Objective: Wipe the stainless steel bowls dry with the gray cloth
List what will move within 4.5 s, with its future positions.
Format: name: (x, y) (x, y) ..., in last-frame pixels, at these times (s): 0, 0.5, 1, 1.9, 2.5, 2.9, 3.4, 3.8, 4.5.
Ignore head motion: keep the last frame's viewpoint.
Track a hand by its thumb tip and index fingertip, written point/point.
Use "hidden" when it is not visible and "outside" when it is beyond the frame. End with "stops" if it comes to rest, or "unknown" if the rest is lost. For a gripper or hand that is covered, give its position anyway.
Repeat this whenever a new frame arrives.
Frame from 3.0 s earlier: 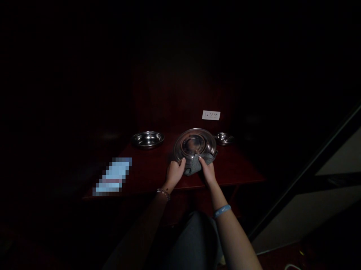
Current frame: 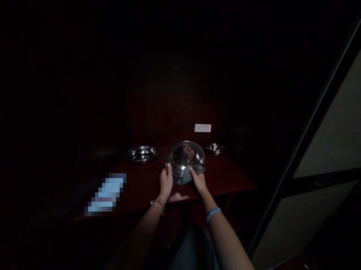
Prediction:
left hand: (171, 166)/(175, 168) (186, 173)/(185, 171) (173, 167)/(177, 169) (185, 173)/(184, 167) (175, 167)/(178, 166) (180, 171)/(180, 166) (180, 171)/(180, 167) unknown

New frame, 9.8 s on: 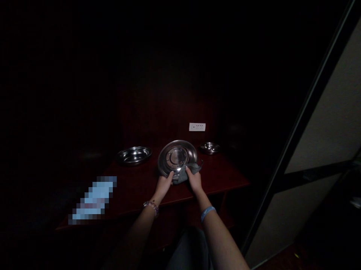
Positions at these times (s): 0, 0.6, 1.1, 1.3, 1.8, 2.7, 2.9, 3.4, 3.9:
large stainless steel bowl: (177, 158) (177, 158) (178, 158) (178, 159) (181, 159) (183, 165) (184, 168) (183, 163) (182, 166)
gray cloth: (184, 173) (185, 173) (185, 173) (186, 173) (188, 172) (196, 170) (201, 168) (197, 169) (193, 171)
left hand: (174, 172)/(174, 171) (174, 172)/(174, 172) (173, 172)/(175, 173) (173, 172)/(175, 173) (180, 172)/(178, 164) (170, 170)/(170, 168) (170, 170)/(172, 165) (172, 169)/(170, 164) unknown
right hand: (187, 167)/(186, 165) (186, 168)/(186, 166) (187, 167)/(187, 165) (187, 167)/(187, 165) (189, 166)/(190, 163) (190, 167)/(192, 162) (193, 166)/(195, 160) (194, 165)/(196, 160) (190, 166)/(191, 162)

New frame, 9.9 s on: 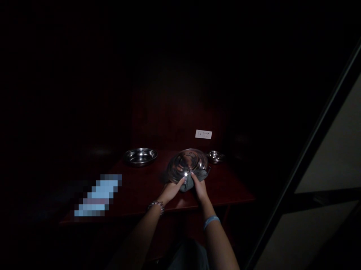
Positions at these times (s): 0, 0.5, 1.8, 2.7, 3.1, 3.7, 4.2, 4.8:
gray cloth: (192, 180) (194, 179) (197, 178) stops
left hand: (184, 178)/(183, 176) (175, 170)/(176, 169) (180, 172)/(182, 173) (187, 182)/(185, 176) (184, 181)/(183, 179) (185, 181)/(184, 177) (184, 181)/(183, 178) (186, 181)/(184, 174)
right hand: (192, 173)/(192, 169) (194, 173)/(194, 168) (197, 171)/(198, 169) (199, 171)/(199, 172) (198, 172)/(198, 172) unknown

